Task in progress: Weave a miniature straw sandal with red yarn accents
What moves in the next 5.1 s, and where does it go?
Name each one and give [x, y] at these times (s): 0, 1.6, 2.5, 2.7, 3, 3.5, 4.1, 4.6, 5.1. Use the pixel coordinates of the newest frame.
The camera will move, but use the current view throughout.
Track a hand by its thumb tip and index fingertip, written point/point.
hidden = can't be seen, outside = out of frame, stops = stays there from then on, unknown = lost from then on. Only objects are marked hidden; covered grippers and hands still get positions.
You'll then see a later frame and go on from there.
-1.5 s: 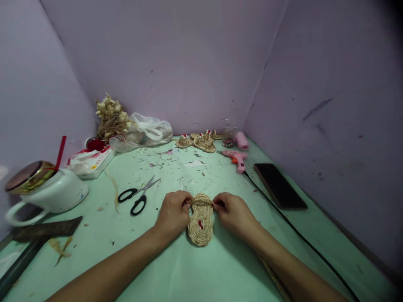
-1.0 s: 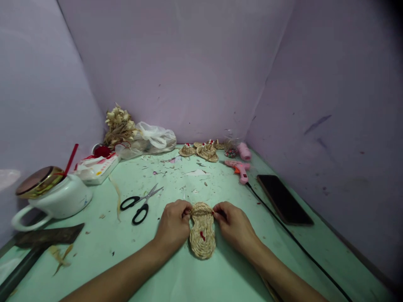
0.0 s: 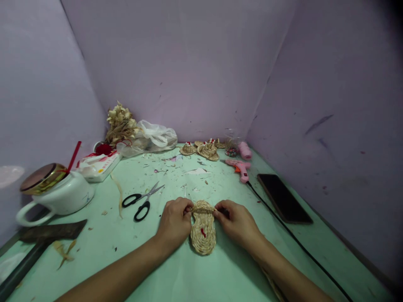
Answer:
long braided straw cord: [217, 211] [221, 242] [224, 241] [223, 243] [221, 246] [218, 249] [234, 262] [219, 218] [221, 210]
left hand: [187, 213]/[195, 211] [183, 193]/[182, 190] [180, 185]/[186, 190] [184, 189]/[186, 191] [184, 191]/[182, 194] [191, 194]/[188, 201] [196, 198]/[192, 206] [184, 192]/[181, 191] [175, 202]/[186, 197]
right hand: [216, 212]/[214, 213] [204, 230]/[211, 231] [207, 227]/[214, 225] [205, 228]/[213, 227] [203, 233]/[212, 231] [209, 211]/[202, 227] [202, 223]/[201, 237] [218, 218]/[220, 228] [222, 211]/[216, 215]

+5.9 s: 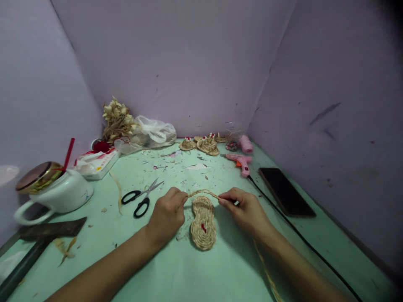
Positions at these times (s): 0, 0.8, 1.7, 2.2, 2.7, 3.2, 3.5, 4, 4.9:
long braided straw cord: [218, 198] [205, 192] [208, 199] [208, 198] [209, 198] [208, 199] [209, 199] [210, 199] [211, 227]
woven straw sandal sole: [203, 223] [199, 215] stops
left hand: [183, 200]/[190, 199] [185, 202]/[189, 204] [184, 201]/[190, 201] [185, 201]/[190, 201] [185, 202]/[189, 200] [184, 201]/[190, 199] [185, 201]/[191, 201] [185, 202]/[190, 199] [200, 203]/[199, 208]
right hand: [220, 199]/[216, 199] [206, 193]/[201, 194] [207, 200]/[208, 200] [207, 201]/[209, 200] [207, 202]/[209, 200] [207, 202]/[209, 200] [209, 202]/[211, 200] [208, 203]/[211, 201] [200, 208]/[204, 213]

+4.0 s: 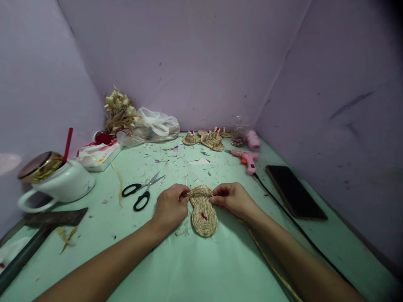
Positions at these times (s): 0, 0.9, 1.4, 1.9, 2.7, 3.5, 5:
long braided straw cord: [212, 195] [211, 225] [212, 227] [217, 223] [219, 201] [219, 205] [240, 242]
left hand: [185, 198]/[191, 195] [201, 200]/[200, 205] [197, 199]/[197, 206] [187, 188]/[191, 187] [179, 197]/[180, 194] [182, 202]/[178, 208] [193, 203]/[186, 212]
right hand: [210, 200]/[213, 198] [200, 205]/[204, 210] [198, 208]/[204, 211] [199, 209]/[207, 212] [217, 204]/[218, 206] [217, 208]/[218, 209] [201, 209]/[205, 229]

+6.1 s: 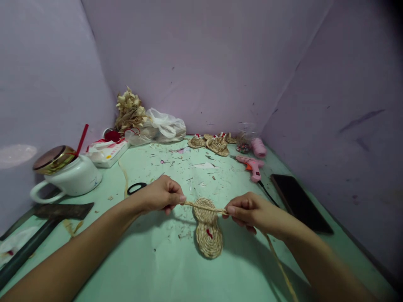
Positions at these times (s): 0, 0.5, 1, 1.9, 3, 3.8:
long braided straw cord: [225, 211] [227, 199] [221, 204] [219, 208] [228, 227] [206, 228]
left hand: [188, 201]/[181, 206] [185, 211]/[187, 215] [191, 210]/[193, 214] [193, 211]/[194, 216] [193, 201]/[197, 189] [210, 207]/[205, 214]
right hand: [223, 209]/[224, 221] [227, 199]/[229, 208] [223, 204]/[220, 212] [218, 209]/[216, 221] [218, 213]/[222, 224] [205, 226]/[204, 240]

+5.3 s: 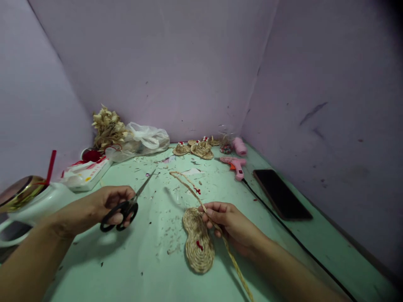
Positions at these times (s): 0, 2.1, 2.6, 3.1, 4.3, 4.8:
long braided straw cord: [217, 227] [236, 258] [237, 260] [241, 270] hidden hidden
short straw braid with red-tied end: hidden hidden hidden [149, 267] [182, 252] [182, 252]
black-handled scissors: [128, 206] [184, 242] [182, 240] [185, 238] [150, 191] [154, 190]
left hand: [132, 217]/[131, 209] [173, 254]/[179, 257] [188, 252]/[188, 262] [185, 252]/[188, 258] [156, 191]/[154, 186] [157, 194]/[157, 186]
right hand: [203, 212]/[200, 212] [203, 237]/[203, 238] [205, 235]/[206, 236] [205, 230]/[208, 232] unknown

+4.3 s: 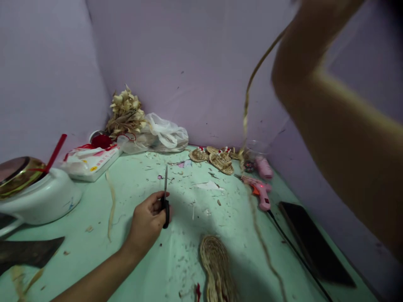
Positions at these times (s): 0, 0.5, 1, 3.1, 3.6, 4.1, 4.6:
long braided straw cord: hidden hidden [249, 128] [223, 154] stops
short straw braid with red-tied end: [198, 294] [198, 294] [198, 294] [211, 280] outside outside outside
black-handled scissors: [165, 201] [170, 202] [167, 197] [145, 221] stops
red yarn ball: [101, 142] [101, 142] [101, 142] [151, 162] [123, 233] [111, 243] [116, 241]
left hand: [174, 207]/[169, 196] [176, 211]/[174, 198] [173, 209]/[170, 195] [161, 164]/[160, 159] [123, 245]/[137, 234] [152, 195]/[158, 195] [147, 209]/[149, 214]

